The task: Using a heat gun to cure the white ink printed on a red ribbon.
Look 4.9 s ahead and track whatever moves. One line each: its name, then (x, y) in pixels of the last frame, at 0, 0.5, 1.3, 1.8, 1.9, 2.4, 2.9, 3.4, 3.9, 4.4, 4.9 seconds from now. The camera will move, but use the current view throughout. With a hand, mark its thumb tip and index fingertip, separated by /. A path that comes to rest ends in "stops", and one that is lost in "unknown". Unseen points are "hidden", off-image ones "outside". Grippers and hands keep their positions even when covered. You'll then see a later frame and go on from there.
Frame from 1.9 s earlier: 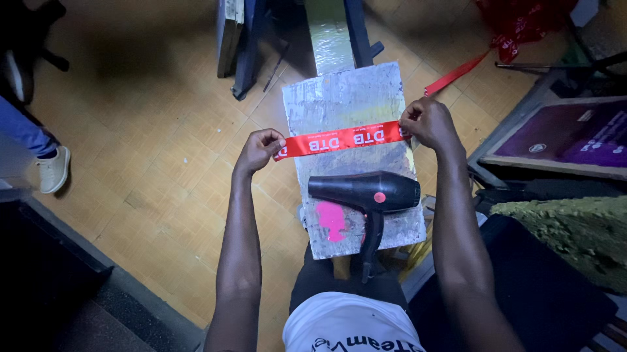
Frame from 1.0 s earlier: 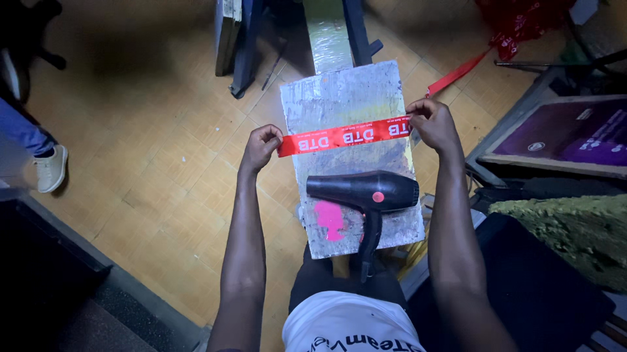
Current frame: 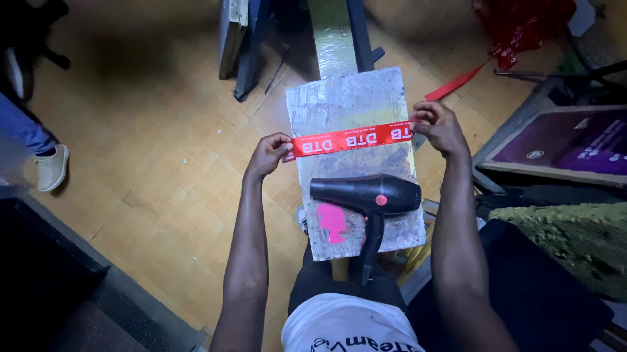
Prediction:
red ribbon with white DTB print: (351, 139) (352, 139) (352, 136) (383, 133) (378, 134) (376, 133) (376, 133) (369, 128) (373, 133) (340, 139) (346, 138)
black hair dryer: (375, 196) (375, 196) (386, 178) (342, 150) (339, 155) (337, 160) (338, 160) (354, 161) (337, 152) (398, 156) (408, 158)
left hand: (292, 146)/(293, 144) (298, 147)/(297, 127) (297, 141)/(301, 135) (295, 143)/(300, 134) (295, 143)/(301, 135) (292, 140)/(301, 134) (291, 137)/(302, 134) (298, 141)/(304, 137) (284, 139)/(296, 138) (295, 140)/(290, 132) (293, 140)/(287, 131)
right hand: (412, 130)/(415, 108) (437, 201)/(420, 210) (359, 206)/(367, 197) (331, 186)/(339, 171) (338, 186)/(344, 180) (343, 194)/(344, 195) (349, 195)/(348, 192) (347, 193)/(358, 191) (341, 181)/(349, 184) (385, 186)/(395, 185) (398, 192)/(415, 188)

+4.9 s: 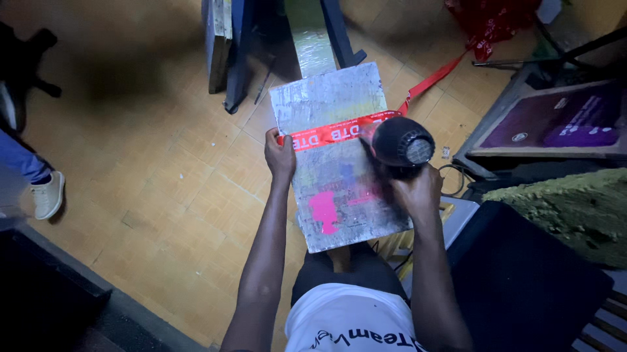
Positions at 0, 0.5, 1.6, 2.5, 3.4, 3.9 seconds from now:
red ribbon with white DTB print: (338, 132) (322, 136) (342, 131) stops
black hair dryer: (399, 143) (372, 136) (393, 146) (399, 148) (375, 174) (366, 181)
right hand: (392, 175)/(408, 170) (372, 163)/(380, 165) (394, 172)/(403, 162) (380, 166)/(394, 143) (362, 194)/(371, 191) (359, 209)/(380, 227)

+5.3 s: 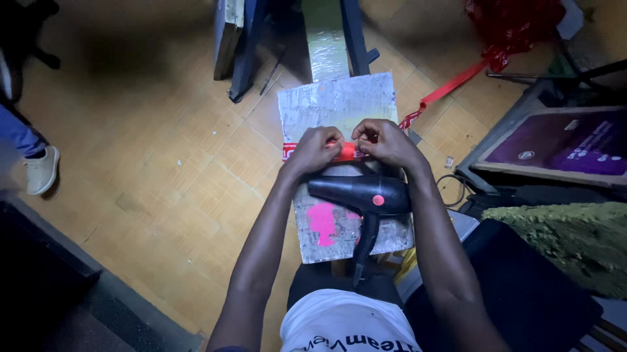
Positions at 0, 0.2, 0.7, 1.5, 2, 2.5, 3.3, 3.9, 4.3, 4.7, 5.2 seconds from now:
red ribbon with white DTB print: (347, 151) (348, 145) (342, 143) (343, 143) (345, 141) (347, 140) (346, 133) (385, 134) (395, 130) (384, 130) (338, 134)
black hair dryer: (370, 196) (370, 196) (370, 196) (370, 196) (370, 196) (373, 195) (368, 160) (345, 150) (353, 150) (350, 156) (361, 159)
left hand: (342, 146)/(342, 146) (318, 142)/(321, 141) (284, 143)/(284, 144) (283, 144)/(284, 144) (283, 146)/(287, 137) (289, 145)/(292, 132) (290, 146)/(294, 130) stops
right hand: (359, 148)/(354, 142) (374, 142)/(373, 135) (397, 139)/(399, 129) (403, 126)/(401, 121) (423, 127)/(420, 122) (370, 223)/(384, 241) (347, 177)/(355, 171) (342, 190)/(354, 190) (327, 180)/(352, 175) (339, 192)/(344, 191) (343, 190)/(352, 174)

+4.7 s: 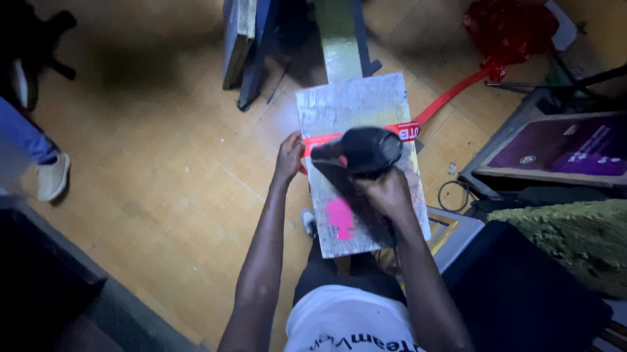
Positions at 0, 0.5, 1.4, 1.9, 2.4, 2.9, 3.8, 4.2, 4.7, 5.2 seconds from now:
red ribbon with white DTB print: (394, 130) (349, 134) (361, 135) (347, 137) (352, 135) (358, 137) (363, 137) (359, 139) (368, 138) (373, 137)
black hair dryer: (364, 152) (375, 155) (368, 161) (366, 157) (365, 159) (398, 158) (412, 162) (407, 152) (424, 159) (415, 175)
left hand: (304, 144)/(310, 131) (305, 144)/(311, 131) (303, 142)/(312, 133) (296, 140)/(294, 132) (296, 140)/(296, 131) (322, 139)/(307, 128) (334, 140)/(328, 130) (337, 139)/(334, 131) (336, 139)/(334, 136) (334, 138)/(335, 136)
right hand: (355, 185)/(359, 184) (359, 183)/(366, 169) (372, 181)/(373, 176) (372, 186)/(375, 180) (365, 192)/(378, 182) (397, 182)/(409, 181) (402, 186)/(413, 180) (403, 177)/(410, 171) (409, 185)/(423, 169) (396, 188)/(404, 179)

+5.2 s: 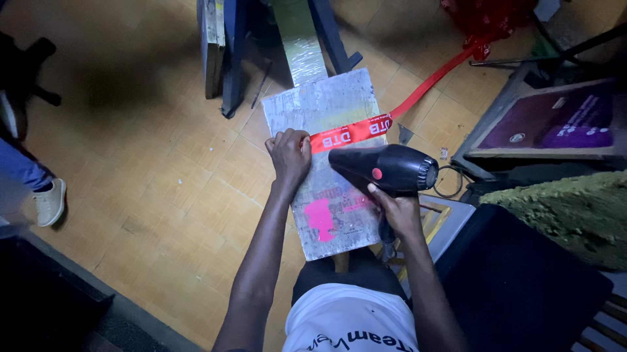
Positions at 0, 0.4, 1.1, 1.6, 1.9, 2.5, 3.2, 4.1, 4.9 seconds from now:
red ribbon with white DTB print: (346, 135) (347, 134) (341, 137) (332, 148) (329, 146) (329, 160) (326, 141) stops
black hair dryer: (390, 169) (363, 185) (359, 190) (359, 190) (359, 190) (359, 190) (359, 190) (359, 190) (353, 180)
left hand: (307, 140)/(307, 139) (307, 142)/(308, 140) (323, 139)/(323, 138) (297, 148)/(298, 147) (312, 149)/(317, 149) (277, 157)/(281, 156) (273, 148)/(271, 151) (273, 148)/(272, 146) (276, 149)/(274, 143)
right hand: (371, 185)/(380, 174) (353, 211)/(357, 213) (362, 140)/(363, 141) (359, 143)/(373, 142) (340, 137)/(345, 139) (387, 157)/(381, 158) (383, 121)/(379, 114) (408, 111)/(401, 119) (352, 211)/(358, 209)

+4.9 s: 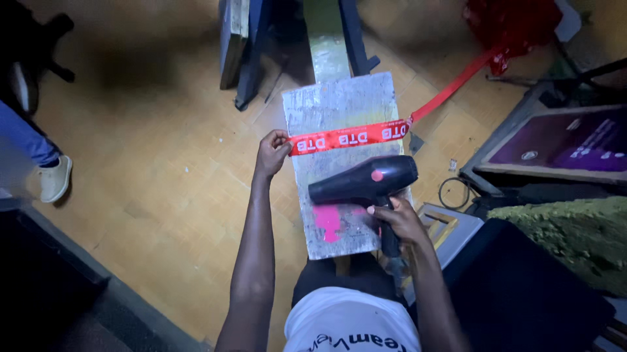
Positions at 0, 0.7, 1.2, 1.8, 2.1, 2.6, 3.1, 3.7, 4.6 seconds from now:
red ribbon with white DTB print: (347, 138) (390, 127) (389, 128) (381, 129) (380, 129) (347, 136) stops
black hair dryer: (372, 180) (348, 145) (352, 146) (345, 147) (339, 140) (404, 142) (398, 137) (392, 150) (402, 134)
right hand: (366, 211)/(372, 210) (337, 178)/(352, 172) (359, 180)/(366, 177) (351, 179)/(358, 178) (350, 170)/(354, 169) (401, 173)/(406, 178) (394, 166)/(403, 171) (391, 177)/(398, 182) (397, 164)/(406, 168)

